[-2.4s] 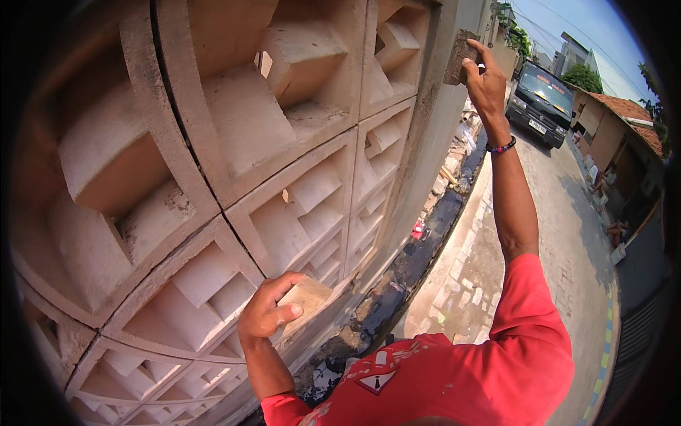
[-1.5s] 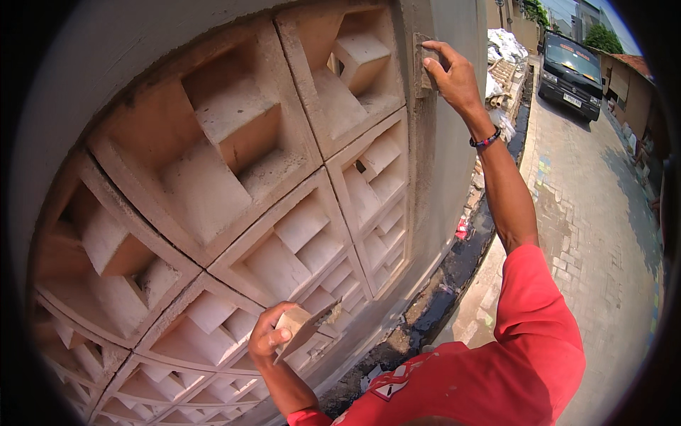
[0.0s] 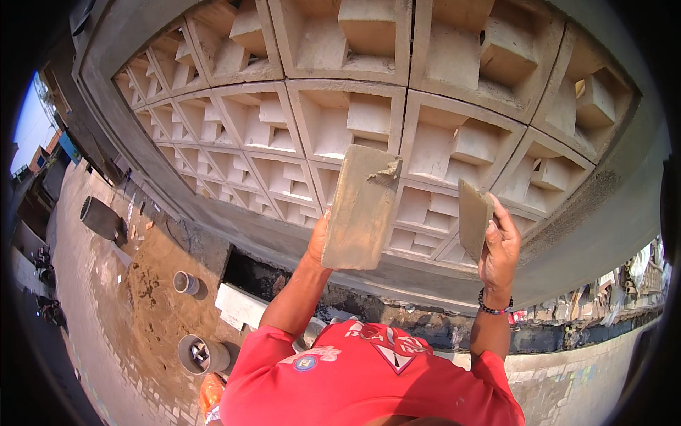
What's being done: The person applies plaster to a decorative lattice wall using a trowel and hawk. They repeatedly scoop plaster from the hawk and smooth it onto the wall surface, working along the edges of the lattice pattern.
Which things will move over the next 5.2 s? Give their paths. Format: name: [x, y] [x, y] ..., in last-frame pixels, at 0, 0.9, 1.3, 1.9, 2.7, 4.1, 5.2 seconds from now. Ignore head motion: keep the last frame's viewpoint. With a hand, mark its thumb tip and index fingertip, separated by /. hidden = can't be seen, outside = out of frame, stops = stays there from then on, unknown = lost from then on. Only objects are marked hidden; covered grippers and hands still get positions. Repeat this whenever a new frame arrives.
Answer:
small plastering trowel: [473, 219] [570, 234] hidden [652, 139] [635, 141] [653, 147] [493, 247]
large rectangular plaster hawk (float): [361, 208] [373, 217] [375, 218] [378, 221] [379, 227] [371, 231] [440, 250]
left hand: [331, 205]/[360, 196] [348, 204]/[372, 202] [351, 204]/[374, 202] [356, 208]/[375, 208] [357, 214]/[377, 214] [351, 219]/[370, 219] [436, 238]/[447, 234]
right hand: [490, 221]/[488, 197] [575, 248]/[587, 232] unknown

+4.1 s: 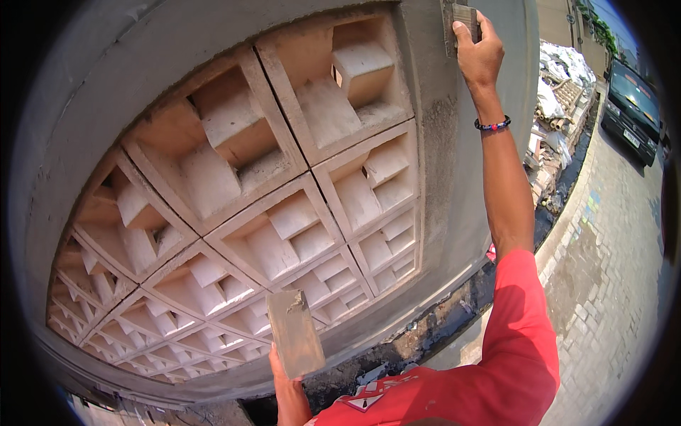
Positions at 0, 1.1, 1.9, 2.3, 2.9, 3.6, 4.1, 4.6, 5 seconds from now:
small plastering trowel: [459, 28] [379, 277] [400, 321] [476, 100] [461, 98] [444, 35] [453, 41] [467, 53] [438, 81]
large rectangular plaster hawk (float): [295, 332] [342, 315] [323, 291] [303, 308] [298, 311] [312, 316] [307, 321] [313, 319] [317, 320]
left hand: [273, 337]/[286, 324] [328, 312]/[340, 296] [311, 290]/[316, 278] [285, 308]/[295, 292] [282, 312]/[290, 299] [294, 318]/[303, 305] [292, 322]/[300, 311] [299, 319]/[308, 309] [301, 321]/[309, 310]
right hand: [454, 25]/[465, 14] [386, 271]/[380, 253] [409, 307]/[394, 298] [487, 107]/[487, 81] [473, 107]/[474, 80] [460, 41]/[459, 14] [467, 47]/[468, 19] [479, 59]/[480, 30] [460, 83]/[454, 55]

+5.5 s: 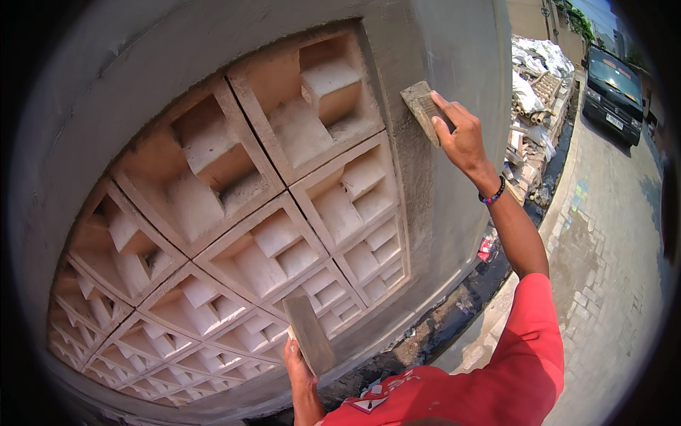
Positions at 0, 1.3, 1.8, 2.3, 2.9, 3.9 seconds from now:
small plastering trowel: [425, 111] [416, 72] [407, 99] [415, 74] [423, 80] [393, 44]
large rectangular plaster hawk (float): [309, 334] [313, 340] [321, 336] [319, 342] [324, 346] [330, 339]
left hand: [292, 337]/[300, 326] [296, 342]/[305, 333] [306, 338]/[312, 329] [303, 342]/[311, 333] [308, 350]/[315, 338] [312, 342]/[321, 333]
right hand: [439, 117]/[434, 92] [431, 76]/[424, 54] [423, 111]/[418, 87] [430, 86]/[426, 63] [435, 88]/[434, 63] [408, 52]/[405, 28]

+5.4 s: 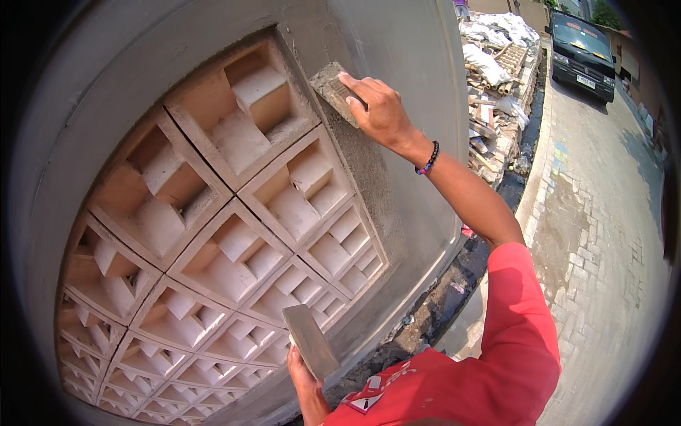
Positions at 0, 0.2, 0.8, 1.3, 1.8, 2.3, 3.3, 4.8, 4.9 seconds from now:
small plastering trowel: [336, 93] [362, 91] [370, 124] [349, 95] [300, 17] [339, 57] [336, 78] outside outside
left hand: [294, 345]/[301, 334] [293, 343]/[300, 332] [292, 338]/[300, 328] [294, 338]/[301, 328] [295, 339]/[303, 329] [289, 339]/[297, 331] [301, 336]/[308, 327] stops
right hand: [353, 100]/[344, 75] [382, 94]/[372, 71] [387, 122]/[375, 102] [366, 101]/[356, 80] outside [358, 54]/[346, 32] [354, 69]/[341, 49] outside outside

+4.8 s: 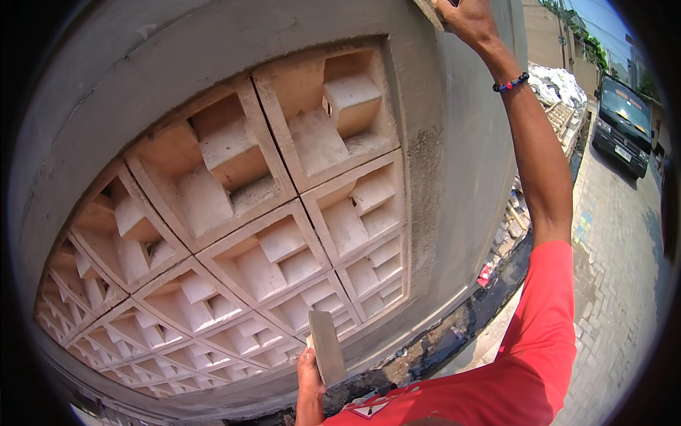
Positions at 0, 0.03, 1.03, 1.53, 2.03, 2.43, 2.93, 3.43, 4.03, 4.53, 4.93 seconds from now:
small plastering trowel: [430, 12] [428, 15] [433, 24] [459, 6] outside [449, 7] [433, 120] [423, 147] [428, 168] [433, 147] [434, 68]
large rectangular plaster hawk (float): [327, 347] [328, 347] [325, 347] [324, 344] [320, 347] [313, 352] [314, 351] [317, 351] [319, 353] [324, 350] [325, 347]
right hand: outside [437, 6]/outside [445, 22]/[441, 5] [458, 5]/outside outside outside [452, 124]/[447, 103] [437, 159]/[438, 136] [445, 167]/[442, 145] [444, 155]/[446, 133] [451, 77]/[451, 56]

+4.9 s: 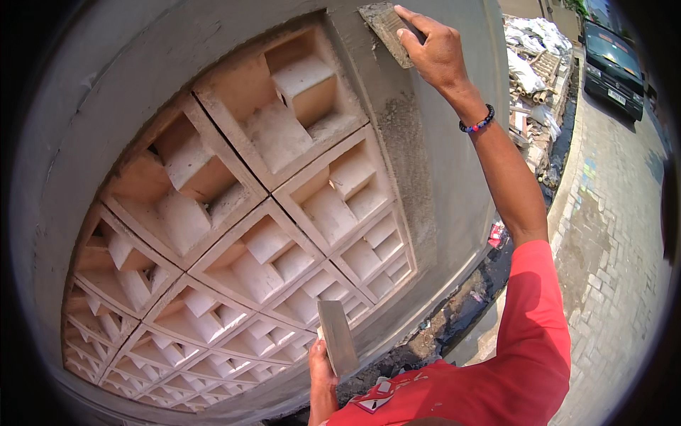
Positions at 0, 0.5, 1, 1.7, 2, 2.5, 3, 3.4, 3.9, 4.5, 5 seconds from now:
small plastering trowel: [388, 32] [406, 19] [423, 112] [409, 51] [357, 11] outside [432, 153] [449, 115] [401, 233] [396, 284] [425, 144]
large rectangular plaster hawk (float): [336, 337] [337, 338] [335, 338] [342, 334] [348, 333] [348, 336] [352, 335] [364, 330] [367, 298] [355, 305] [332, 319]
left hand: [322, 337]/[331, 329] [323, 339]/[331, 331] [322, 338]/[331, 331] [329, 335]/[336, 326] [334, 333]/[340, 325] [334, 336]/[340, 327] [339, 336]/[346, 328] [349, 331]/[355, 323] [349, 307]/[368, 296] [339, 311]/[356, 301] [317, 325]/[330, 310]
right hand: [408, 38]/[404, 16] [419, 24]/[416, 3] [441, 109]/[434, 85] [423, 51]/[418, 25] [377, 10]/outside outside [443, 146]/[439, 122] [464, 123]/[440, 104] [409, 247]/[407, 210] [402, 295]/[395, 273] [452, 156]/[433, 123]

